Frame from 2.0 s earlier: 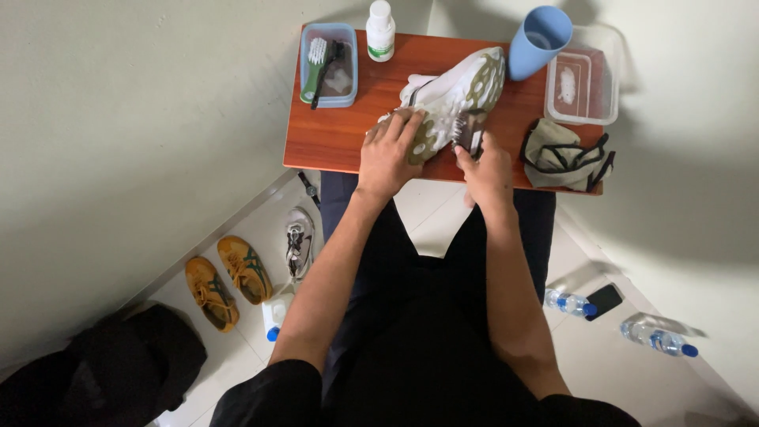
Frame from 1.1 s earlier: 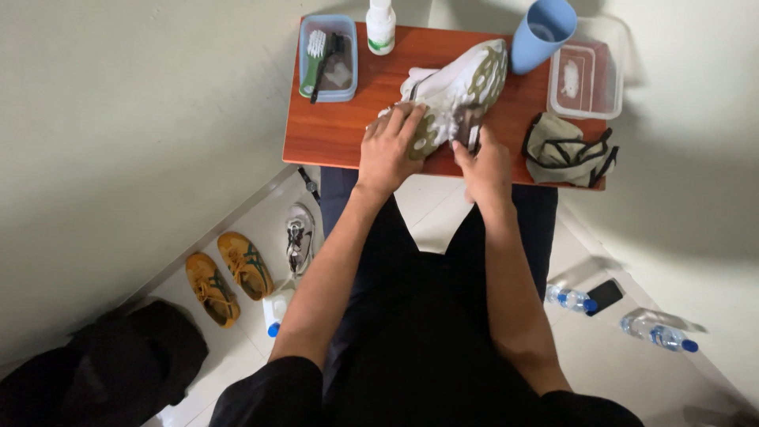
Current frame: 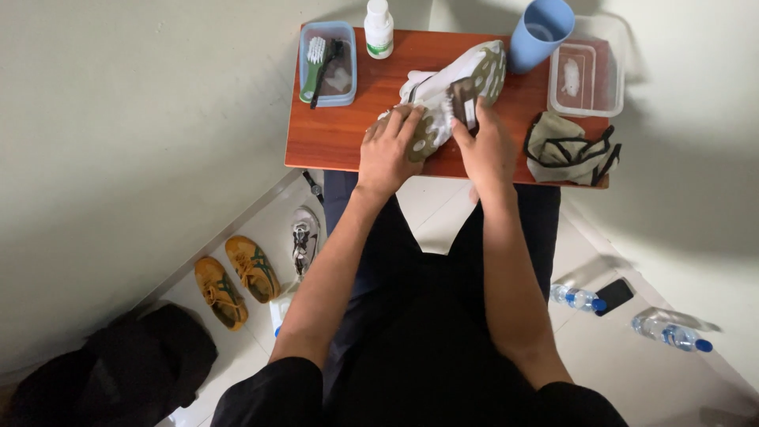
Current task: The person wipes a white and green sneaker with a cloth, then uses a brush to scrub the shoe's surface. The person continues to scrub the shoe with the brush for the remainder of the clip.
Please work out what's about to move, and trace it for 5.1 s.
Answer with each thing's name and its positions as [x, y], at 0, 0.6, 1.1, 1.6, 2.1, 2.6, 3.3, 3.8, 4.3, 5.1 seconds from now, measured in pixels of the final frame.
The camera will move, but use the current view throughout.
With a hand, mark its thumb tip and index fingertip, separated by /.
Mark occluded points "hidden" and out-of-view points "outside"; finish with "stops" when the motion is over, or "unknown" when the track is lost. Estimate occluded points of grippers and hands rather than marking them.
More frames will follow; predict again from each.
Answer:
brown scrub brush with white bristles: [464, 104] [465, 97] [470, 114] [463, 122] [457, 105] [453, 123] [469, 124] [466, 128] [462, 127] [469, 125]
right hand: [455, 119]/[481, 99] [457, 112]/[483, 91] [456, 133]/[481, 114] [450, 143]/[474, 127] [449, 122]/[476, 100] [441, 141]/[464, 116] [454, 140]/[475, 130] [451, 144]/[472, 135] [448, 143]/[470, 131] [453, 139]/[474, 135]

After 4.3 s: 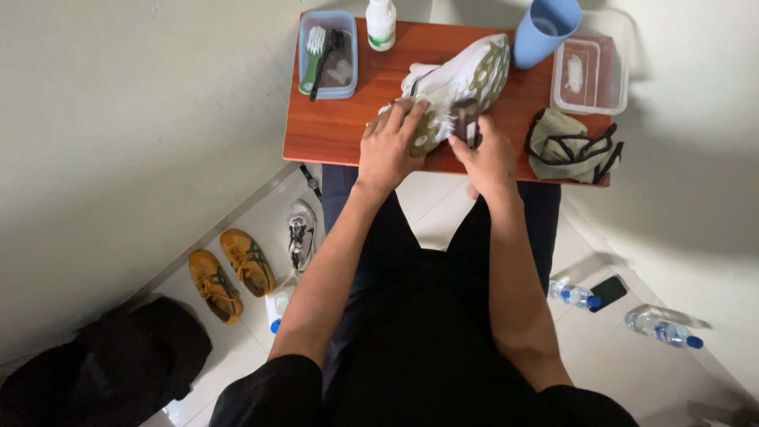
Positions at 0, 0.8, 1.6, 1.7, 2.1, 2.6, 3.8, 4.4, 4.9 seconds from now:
brown scrub brush with white bristles: [464, 122] [471, 120] [469, 112] [455, 116] [460, 110] [455, 113] [458, 108] [464, 105] [469, 107]
right hand: [450, 139]/[471, 126] [454, 135]/[476, 131] [455, 124]/[473, 114] [439, 133]/[461, 126] [445, 123]/[466, 112] [441, 124]/[465, 111] [451, 115]/[475, 98] [462, 120]/[484, 95] [465, 121]/[490, 100]

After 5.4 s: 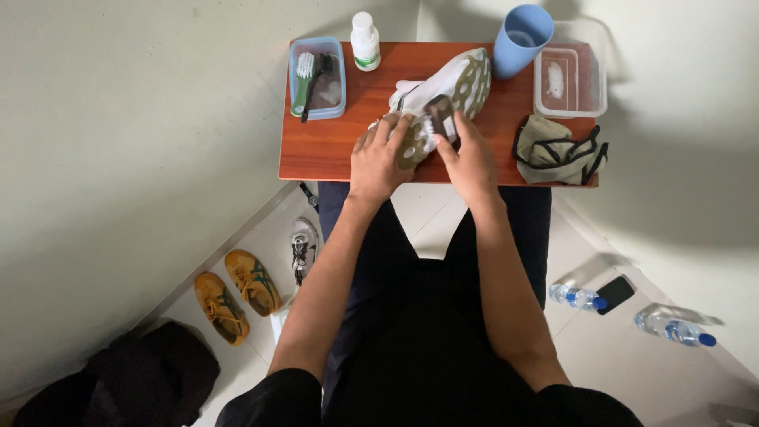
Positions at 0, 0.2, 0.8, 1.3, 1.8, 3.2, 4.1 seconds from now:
brown scrub brush with white bristles: [440, 120] [450, 117] [447, 129] [457, 129] [441, 134] [453, 128] [451, 118]
right hand: [435, 135]/[456, 109] [445, 130]/[468, 110] [441, 143]/[460, 118] [447, 144]/[469, 121] [428, 148]/[450, 123] [443, 143]/[465, 119] [446, 133]/[467, 109]

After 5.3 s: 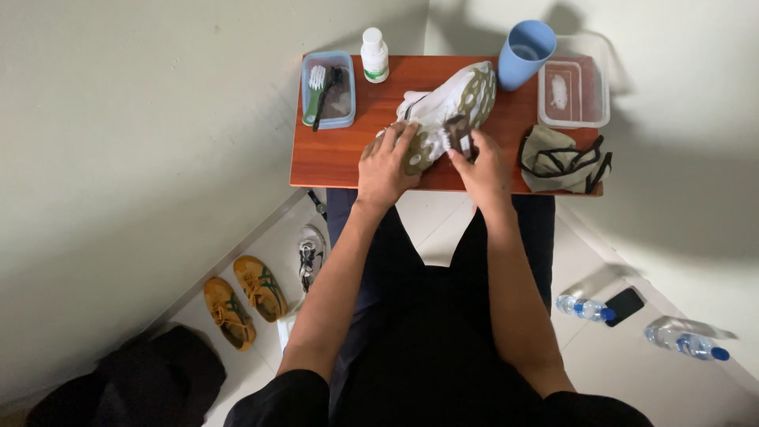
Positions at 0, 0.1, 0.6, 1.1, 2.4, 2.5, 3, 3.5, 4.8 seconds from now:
right hand: [448, 150]/[471, 131] [447, 153]/[468, 132] [445, 151]/[464, 132] [440, 149]/[461, 131] [436, 148]/[456, 123] [448, 143]/[470, 121] [441, 157]/[461, 139] [445, 158]/[464, 141] [447, 152]/[469, 133]

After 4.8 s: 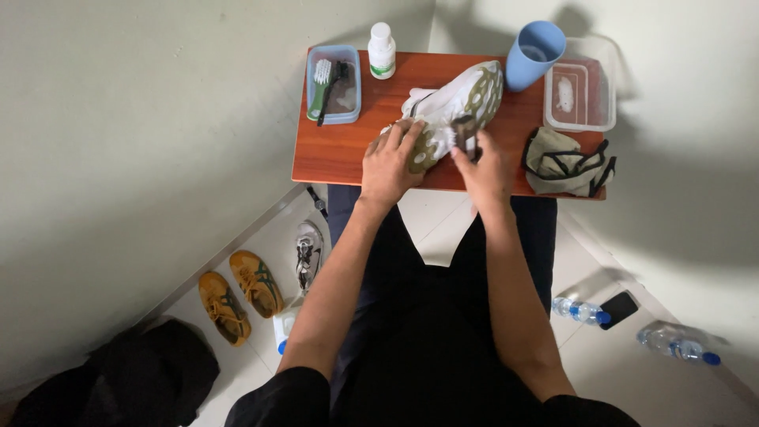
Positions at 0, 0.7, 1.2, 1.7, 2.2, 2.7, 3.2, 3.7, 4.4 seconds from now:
brown scrub brush with white bristles: [466, 138] [465, 126] [445, 128] [460, 123] [451, 139] [463, 139] [451, 148] [464, 139] [463, 138]
right hand: [451, 151]/[474, 133] [454, 135]/[480, 118] [439, 140]/[460, 113] [451, 136]/[477, 112] [440, 151]/[463, 124] [452, 148]/[475, 126] [439, 159]/[461, 135] [451, 149]/[473, 130] [459, 153]/[477, 127]

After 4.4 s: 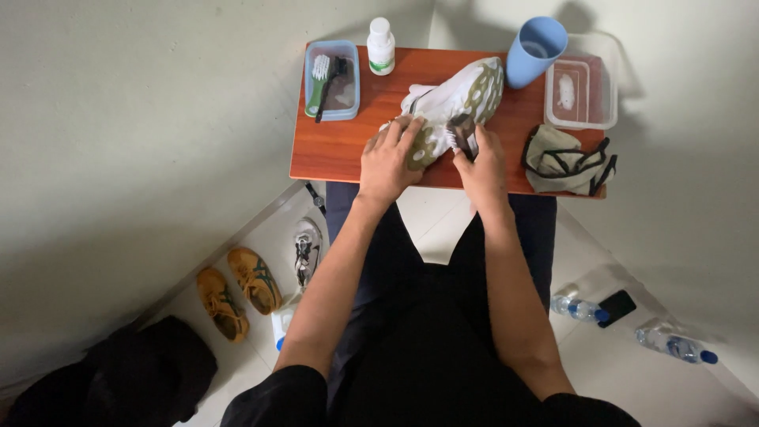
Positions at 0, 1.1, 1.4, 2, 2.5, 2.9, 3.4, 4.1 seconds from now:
right hand: [457, 150]/[476, 124] [448, 136]/[473, 113] [447, 140]/[474, 117] [452, 149]/[476, 124] [446, 151]/[468, 126] [452, 144]/[477, 122] [443, 152]/[468, 129] [440, 151]/[464, 125]

